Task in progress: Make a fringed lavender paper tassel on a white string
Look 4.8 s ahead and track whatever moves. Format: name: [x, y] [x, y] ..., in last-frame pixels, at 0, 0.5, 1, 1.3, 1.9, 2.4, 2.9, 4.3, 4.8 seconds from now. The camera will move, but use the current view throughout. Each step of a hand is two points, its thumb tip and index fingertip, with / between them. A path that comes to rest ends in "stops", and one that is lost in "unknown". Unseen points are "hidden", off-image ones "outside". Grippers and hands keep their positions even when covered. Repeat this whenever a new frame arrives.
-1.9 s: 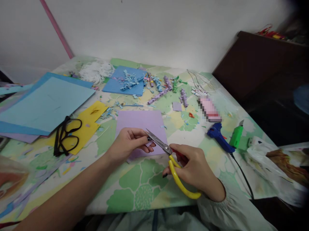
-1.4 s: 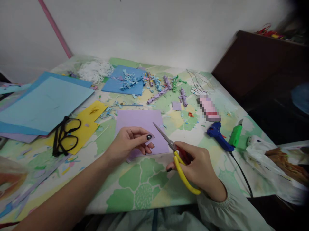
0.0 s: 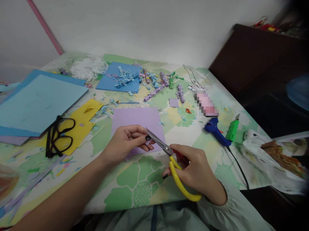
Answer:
scissors with yellow and red handles: [171, 154] [171, 153] [171, 153] [171, 153] [171, 153] [171, 153] [175, 154] [173, 163] [171, 161]
right hand: [165, 167]/[167, 154] [166, 166]/[167, 153] [167, 164]/[167, 150] [167, 164]/[167, 151] [163, 169]/[168, 151] [163, 168]/[168, 154] [167, 172]/[169, 161] [162, 181]/[172, 169] [161, 175]/[169, 165]

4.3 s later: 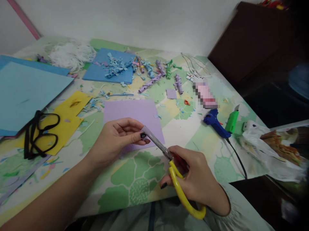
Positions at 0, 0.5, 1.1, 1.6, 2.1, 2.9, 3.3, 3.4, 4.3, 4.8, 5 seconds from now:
scissors with yellow and red handles: [171, 159] [170, 156] [169, 155] [169, 156] [170, 156] [170, 156] [183, 159] [183, 159] [181, 162] [179, 163] [178, 163]
fringed lavender paper strip: [139, 139] [140, 140] [140, 139] [140, 140] [140, 140] [140, 139] [128, 144] [128, 144] [129, 147] [140, 143] [139, 143]
left hand: [147, 134]/[145, 130] [148, 135]/[146, 130] [149, 135]/[146, 130] [148, 135]/[145, 131] [149, 135]/[145, 131] [149, 134]/[145, 130] [144, 129]/[144, 128] [144, 130]/[144, 128] [144, 135]/[148, 134] [146, 137]/[151, 136] [147, 137]/[151, 136]
right hand: [160, 178]/[170, 165] [159, 172]/[168, 161] [154, 175]/[167, 162] [155, 177]/[169, 163] [156, 175]/[170, 165] [158, 175]/[171, 166] [177, 180]/[180, 168] [180, 182]/[178, 168] [193, 185]/[178, 171] [189, 190]/[176, 172] [190, 188]/[175, 172]

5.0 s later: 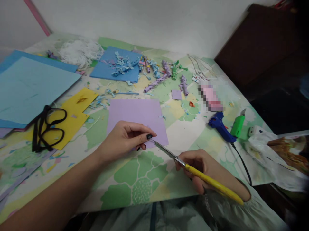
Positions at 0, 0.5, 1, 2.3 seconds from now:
scissors with yellow and red handles: [183, 165] [184, 165] [184, 164] [193, 140]
left hand: [152, 137]/[157, 137] [152, 138]/[157, 137] [153, 134]/[157, 134] [153, 141]/[154, 130]
right hand: [197, 191]/[179, 173] [189, 193]/[178, 175] [189, 189]/[178, 173] [183, 153]/[185, 147]

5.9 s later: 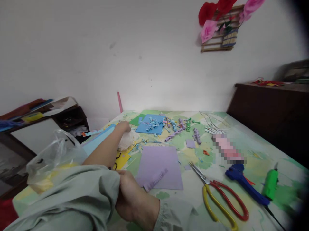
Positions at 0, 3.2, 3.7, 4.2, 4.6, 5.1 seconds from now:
bundle of white string: [127, 139] [129, 135] [134, 134] [131, 148] [130, 153] [129, 151]
left hand: [133, 126]/[131, 124] [131, 125]/[129, 121] [137, 125]/[135, 118] [132, 143]/[134, 135] [128, 153]/[133, 141] [121, 152]/[134, 141]
right hand: [106, 166]/[98, 172] [79, 230]/[76, 216] [73, 214]/[86, 202] unknown

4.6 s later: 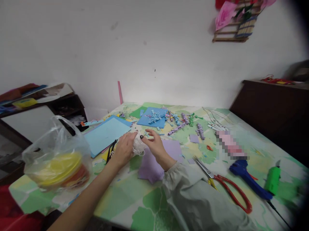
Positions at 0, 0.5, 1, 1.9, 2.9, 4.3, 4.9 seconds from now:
bundle of white string: [135, 145] [134, 143] [137, 146] [128, 154] [122, 121] [127, 129] [127, 129]
left hand: [131, 145]/[138, 132] [124, 144]/[137, 133] [137, 147]/[143, 137] [123, 140]/[122, 136] unknown
right hand: [141, 137]/[144, 130] [162, 111]/[163, 115] [192, 108]/[193, 110] [138, 153]/[140, 148] [125, 116]/[128, 115] [148, 126]/[149, 125] [147, 112]/[147, 112]

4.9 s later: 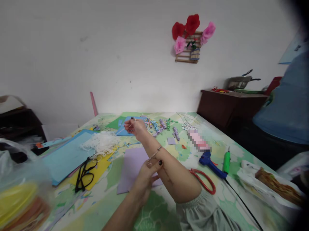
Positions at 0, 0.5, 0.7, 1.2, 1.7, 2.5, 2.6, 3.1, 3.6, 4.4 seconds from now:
scissors with yellow and red handles: [192, 171] [192, 171] [192, 171] [192, 171] [192, 171] [192, 171] [183, 170] [184, 168] [145, 167] [97, 172]
left hand: [162, 160]/[163, 158] [158, 163]/[160, 161] [168, 183]/[169, 177] outside/[193, 200] outside [121, 183]/[122, 188] [116, 187]/[119, 194] [101, 214]/[99, 212] [83, 226]/[85, 219] outside
right hand: [124, 121]/[124, 122] [120, 136]/[121, 139] [122, 148]/[123, 150] [123, 140]/[126, 143] [120, 149]/[123, 153] [178, 181]/[174, 181] [196, 181]/[195, 179] [198, 177]/[197, 174] [161, 179]/[154, 177] [109, 173]/[116, 180]

